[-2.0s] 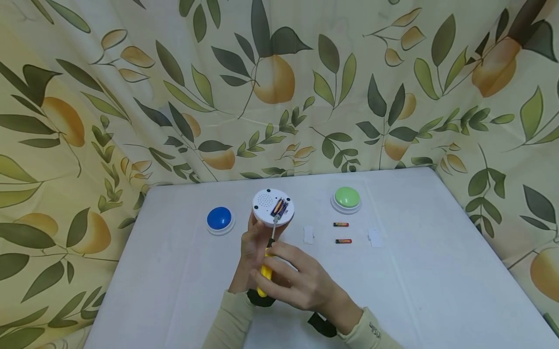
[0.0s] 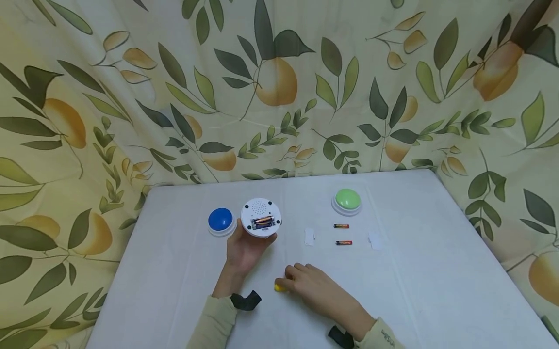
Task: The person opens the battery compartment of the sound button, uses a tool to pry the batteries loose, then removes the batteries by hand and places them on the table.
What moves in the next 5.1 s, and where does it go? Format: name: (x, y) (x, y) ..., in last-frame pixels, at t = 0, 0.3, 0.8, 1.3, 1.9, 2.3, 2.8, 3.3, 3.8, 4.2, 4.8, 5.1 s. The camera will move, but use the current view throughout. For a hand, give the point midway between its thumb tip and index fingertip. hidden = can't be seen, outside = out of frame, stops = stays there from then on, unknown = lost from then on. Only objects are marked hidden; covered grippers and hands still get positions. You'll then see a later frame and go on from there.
pink sound button: (260, 218) (263, 222) (263, 235) (267, 244) (268, 243) (269, 243) (269, 244) (269, 243) (267, 242) (262, 240) stops
yellow-handled screwdriver: (284, 287) (282, 287) (298, 286) stops
orange and black battery: (263, 220) (264, 224) (264, 238) (269, 247) (270, 247) (271, 246) (270, 246) (271, 246) (277, 244) (284, 233) (296, 224) (297, 225)
dark purple and orange battery: (264, 225) (265, 229) (264, 243) (269, 252) (269, 251) (270, 251) (270, 251) (270, 251) (268, 250) (263, 247) (258, 244) (258, 244)
left hand: (260, 211) (262, 214) (261, 226) (267, 235) (268, 234) (269, 234) (269, 234) (270, 234) (267, 233) (261, 230) (257, 229) (257, 229)
right hand: (294, 287) (293, 288) (288, 273) (286, 250) (284, 247) (285, 248) (286, 248) (286, 249) (290, 244) (297, 235) (307, 225) (308, 227)

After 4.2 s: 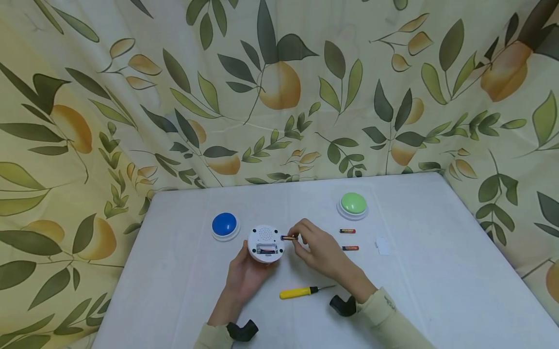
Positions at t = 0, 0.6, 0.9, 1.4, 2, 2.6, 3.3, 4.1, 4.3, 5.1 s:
orange and black battery: (288, 238) (300, 228) (301, 230) (297, 236) (297, 236) hidden hidden hidden hidden hidden
dark purple and orange battery: (267, 252) (262, 249) (262, 249) (262, 249) (263, 250) (268, 251) (276, 252) (282, 252) (287, 246) (299, 236)
right hand: (301, 240) (311, 230) (313, 231) (309, 236) (307, 236) (287, 244) (280, 256) (286, 253) (291, 249) (315, 236)

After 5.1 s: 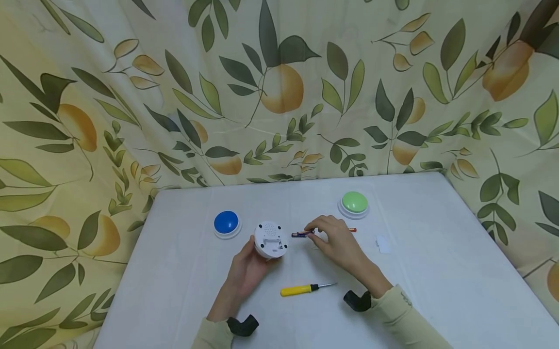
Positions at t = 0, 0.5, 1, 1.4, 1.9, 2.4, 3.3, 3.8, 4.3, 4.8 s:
pink sound button: (271, 239) (270, 236) (270, 236) (269, 224) (280, 212) (292, 205) (301, 208) stops
dark purple and orange battery: (300, 235) (299, 243) (298, 248) stops
left hand: (270, 230) (271, 229) (280, 233) (282, 222) (292, 211) (302, 204) (305, 208) (300, 208) (274, 215) (247, 225)
right hand: (316, 234) (312, 243) (311, 250) (307, 236) (303, 214) (311, 207) (318, 212) (320, 210) (313, 207) (282, 221)

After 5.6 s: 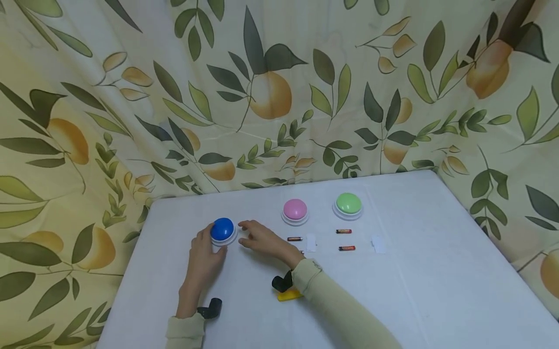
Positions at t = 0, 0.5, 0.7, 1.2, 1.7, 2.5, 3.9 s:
blue sound button: (223, 232) (224, 231) (224, 231) (224, 232) (233, 237) (244, 238) (246, 240)
left hand: (230, 235) (232, 232) (232, 232) (231, 233) (244, 233) (254, 232) (258, 240)
right hand: (248, 233) (246, 234) (246, 234) (246, 233) (251, 235) (259, 236) (263, 242)

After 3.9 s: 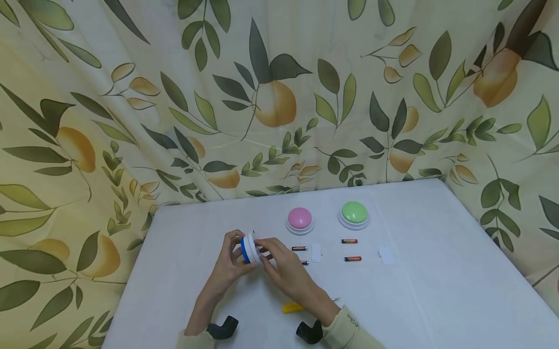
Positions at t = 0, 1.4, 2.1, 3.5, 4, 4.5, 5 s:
blue sound button: (250, 249) (249, 251) (251, 252) (232, 247) (233, 247) (235, 247) (245, 243)
left hand: (262, 249) (259, 250) (260, 250) (240, 245) (241, 246) (242, 242) (247, 233)
right hand: (267, 251) (270, 249) (271, 247) (267, 252) (266, 252) (272, 258) (295, 291)

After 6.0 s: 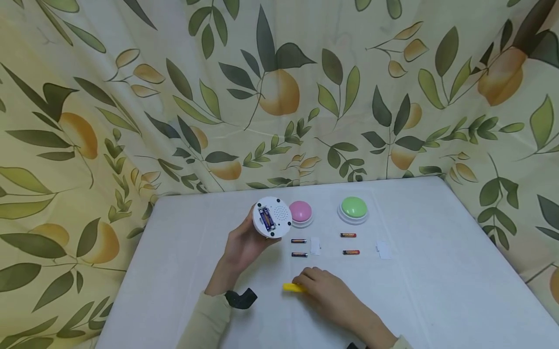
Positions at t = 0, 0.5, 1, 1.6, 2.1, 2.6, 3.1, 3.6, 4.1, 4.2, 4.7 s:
blue sound button: (272, 218) (280, 216) (286, 215) (287, 217) (277, 215) (277, 216) (280, 219) (288, 228) (294, 238) (296, 240) (296, 247)
yellow-handled screwdriver: (300, 288) (338, 239) (346, 226) (337, 226) (328, 234) (319, 245) (320, 248) (329, 245) (327, 227) (325, 226) (314, 224)
left hand: (270, 205) (278, 202) (283, 204) (282, 207) (274, 203) (272, 206) (274, 210) (285, 214) (294, 221) (295, 223) (299, 227)
right hand: (306, 289) (345, 235) (357, 222) (347, 223) (333, 237) (325, 247) (326, 249) (332, 245) (335, 230) (333, 228) (329, 224)

